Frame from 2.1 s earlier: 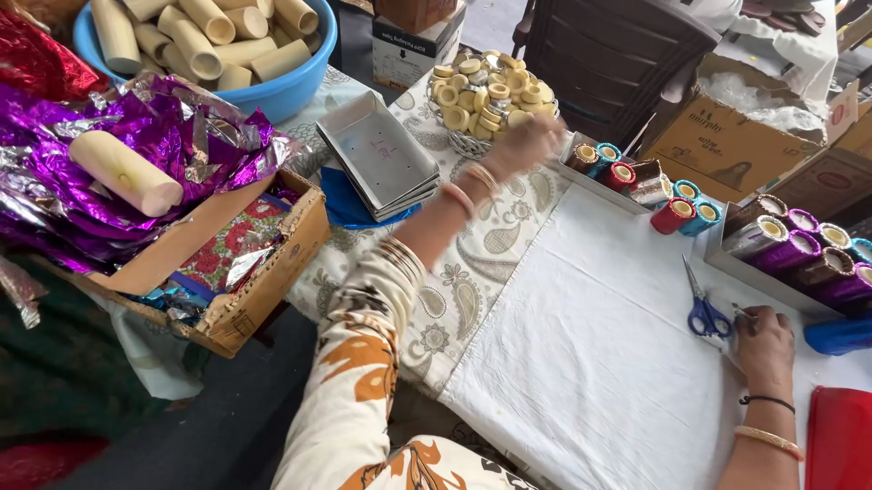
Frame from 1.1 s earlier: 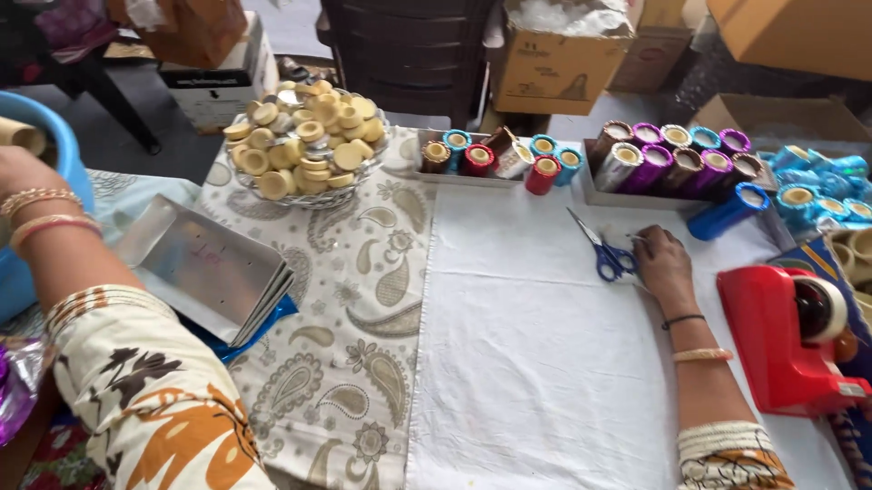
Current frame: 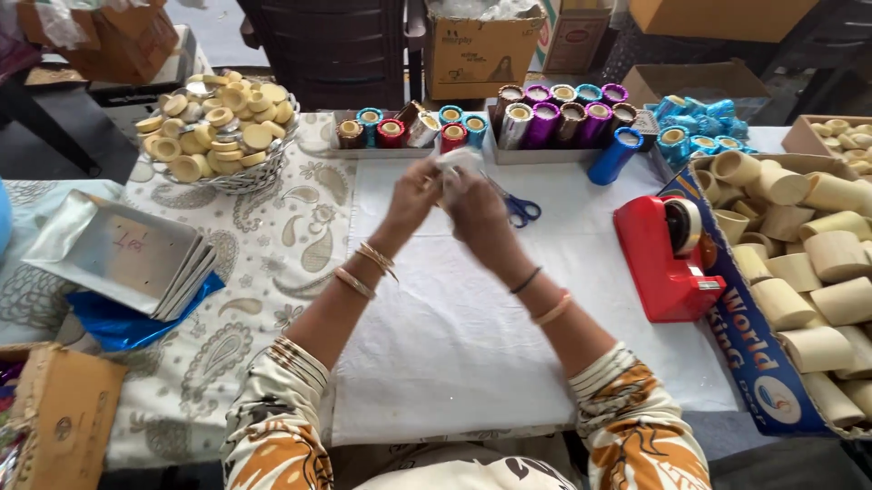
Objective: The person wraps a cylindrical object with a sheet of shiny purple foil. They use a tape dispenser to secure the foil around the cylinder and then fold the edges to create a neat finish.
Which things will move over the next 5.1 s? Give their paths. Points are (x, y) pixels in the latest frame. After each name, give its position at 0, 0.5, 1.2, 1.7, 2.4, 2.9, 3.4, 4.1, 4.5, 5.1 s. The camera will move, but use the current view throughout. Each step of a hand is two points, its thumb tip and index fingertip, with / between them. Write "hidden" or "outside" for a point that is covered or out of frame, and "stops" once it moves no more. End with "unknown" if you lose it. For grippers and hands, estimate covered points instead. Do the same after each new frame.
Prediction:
hollow bamboo tube: (440, 181) (458, 217) (466, 213) (454, 213) (449, 227) (448, 226) (450, 206) (446, 208) (447, 211) (433, 206)
white cleaning rag: (462, 170) (474, 238) (486, 216) (473, 194) (466, 215) (463, 212) (496, 220) (468, 245) (477, 210) (483, 239)
left hand: (449, 177)/(450, 174) (474, 207)/(458, 189) (465, 227)/(469, 190) (459, 227)/(457, 197) (453, 235)/(460, 212) (456, 245)/(461, 214) (461, 212)/(459, 188) (451, 221)/(452, 196) (446, 225)/(449, 201) (458, 208)/(465, 195)
right hand: (475, 196)/(482, 167) (488, 208)/(484, 195) (486, 206)/(488, 198) (477, 223)/(464, 211) (482, 240)/(463, 233) (473, 242)/(465, 232) (531, 192)/(522, 188) (473, 240)/(471, 224) (474, 220)/(474, 210) (473, 221)/(473, 226)

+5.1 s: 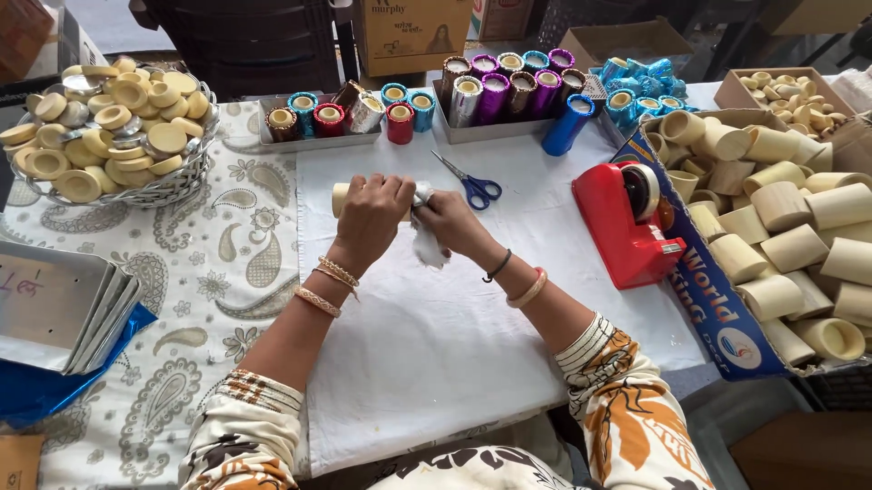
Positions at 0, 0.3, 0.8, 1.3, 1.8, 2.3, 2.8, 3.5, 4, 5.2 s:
hollow bamboo tube: (368, 201) (361, 202) (394, 197) (404, 224) (424, 219) (384, 182) (380, 176) (361, 180) (324, 210) (324, 210)
white cleaning rag: (426, 227) (423, 218) (446, 211) (412, 193) (451, 182) (482, 172) (499, 179) (489, 172) hidden hidden
blue-handled scissors: (470, 184) (470, 184) (470, 184) (470, 184) (470, 184) (470, 184) (507, 210) (570, 215) hidden hidden
left hand: (398, 199)/(403, 185) (397, 198)/(395, 180) (407, 207)/(397, 173) (381, 177)/(403, 172) (453, 217)/(422, 184) (418, 187)/(378, 152) (408, 186)/(371, 151) (390, 172)/(355, 138) (283, 229)/(273, 230) outside
right hand: (416, 209)/(417, 214) (418, 206)/(414, 209) (442, 195)/(441, 202) (410, 208)/(406, 171) (420, 212)/(407, 210) (473, 161)/(477, 176) (506, 189)/(508, 179) (485, 176)/(501, 164) (509, 161)/(518, 153) (305, 309)/(290, 296)

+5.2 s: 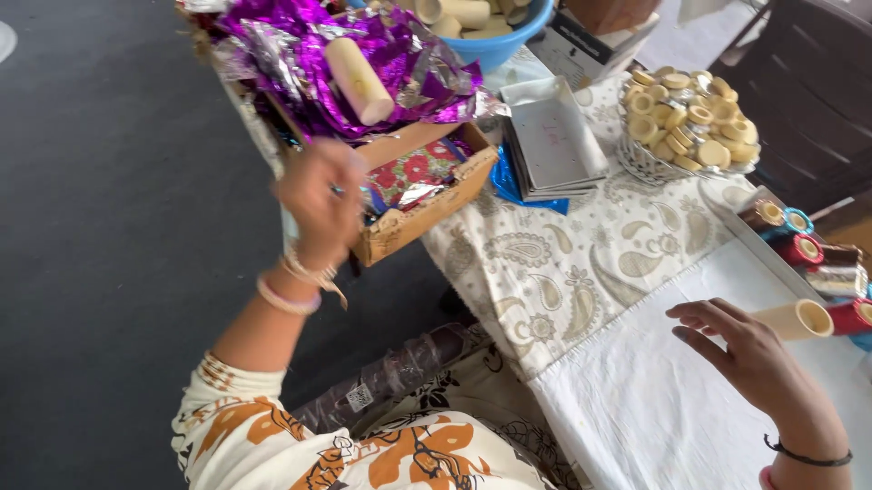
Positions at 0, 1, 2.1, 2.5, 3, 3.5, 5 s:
cardboard box of foil wrappers: (357, 136) (368, 121) (359, 106) (356, 101) (361, 105) (359, 94) (361, 111)
left hand: (353, 158)/(351, 170) (227, 27)/(224, 16) (269, 110)/(271, 81) (264, 107)/(261, 86) (235, 69)/(236, 55) (257, 29)/(256, 32) (340, 43)/(371, 106)
right hand: (673, 334)/(672, 316) (614, 307)/(603, 288) (471, 181)/(468, 164) (474, 176)/(468, 157) (495, 171)/(486, 152) (488, 172)/(487, 161) (384, 128)/(380, 117)

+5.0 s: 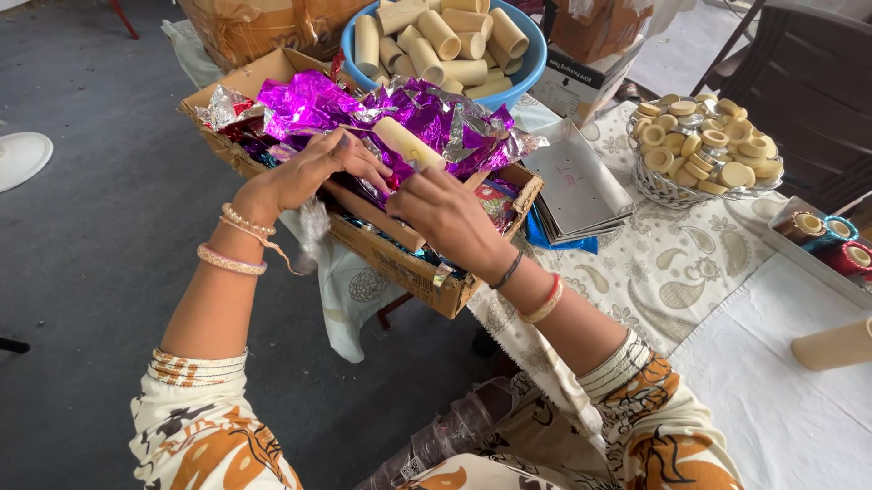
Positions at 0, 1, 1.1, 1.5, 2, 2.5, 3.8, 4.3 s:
purple and silver foil sheet: (381, 193) (369, 226) (378, 235) (408, 281) (562, 321) (795, 463) (833, 487) (784, 437)
left hand: (351, 143)/(383, 189) (367, 197)/(372, 187) (364, 195)/(370, 186) (364, 190)/(370, 180) (352, 193)/(359, 169) (686, 346)/(679, 291) (769, 410)/(788, 427) outside/(838, 487)
right hand: (401, 213)/(395, 204) (434, 277)/(406, 251) (437, 286)/(410, 265) (465, 342)/(451, 335) (684, 327)/(697, 323) (811, 379)/(813, 359) outside outside

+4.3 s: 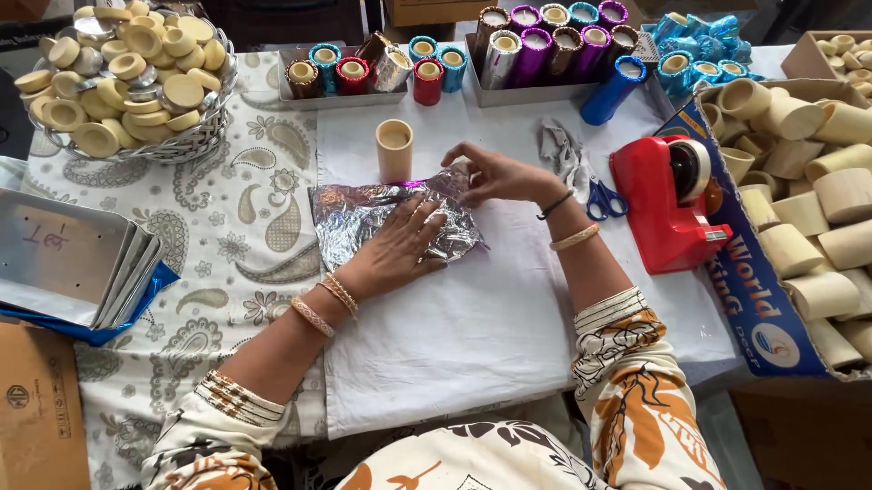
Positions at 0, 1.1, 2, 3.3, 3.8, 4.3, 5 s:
hollow bamboo tube: (394, 151) (394, 151) (394, 151) (394, 151) (402, 148) (494, 107) (503, 104)
purple and silver foil sheet: (395, 222) (418, 224) (419, 240) (422, 245) (426, 245) (422, 191) (429, 210)
left hand: (443, 263)/(443, 215) (438, 266)/(437, 207) (443, 287)/(449, 221) (400, 305)/(432, 227) (399, 216)/(407, 201) (381, 212)/(395, 190) (408, 223)/(388, 169)
right hand: (457, 196)/(445, 166) (458, 207)/(463, 184) (449, 169)/(448, 157) (435, 192)/(433, 182) (398, 172)/(401, 127) (475, 128)/(493, 92) (433, 192)/(440, 170)

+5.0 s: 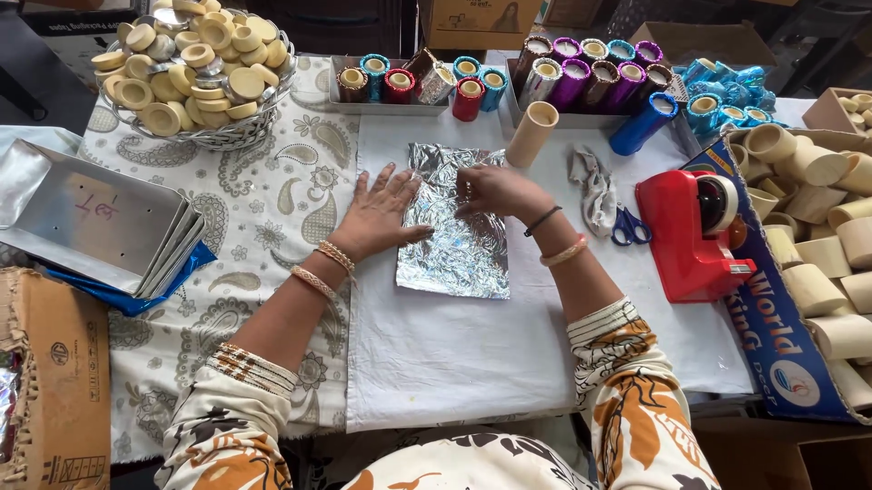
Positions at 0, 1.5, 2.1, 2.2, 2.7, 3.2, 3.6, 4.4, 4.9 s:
left hand: (432, 232)/(418, 179) (418, 187)/(402, 121) (408, 166)/(409, 157) (401, 166)/(404, 161) (392, 172)/(414, 154) (400, 170)/(401, 166) (460, 226)/(456, 177) (414, 213)/(407, 169) (441, 216)/(442, 184)
right hand: (459, 205)/(467, 185) (477, 177)/(474, 136) (479, 165)/(478, 150) (478, 167)/(479, 155) (487, 171)/(484, 165) (488, 176)/(483, 172) (494, 177)/(488, 175) (466, 195)/(468, 173) (482, 179)/(489, 165)

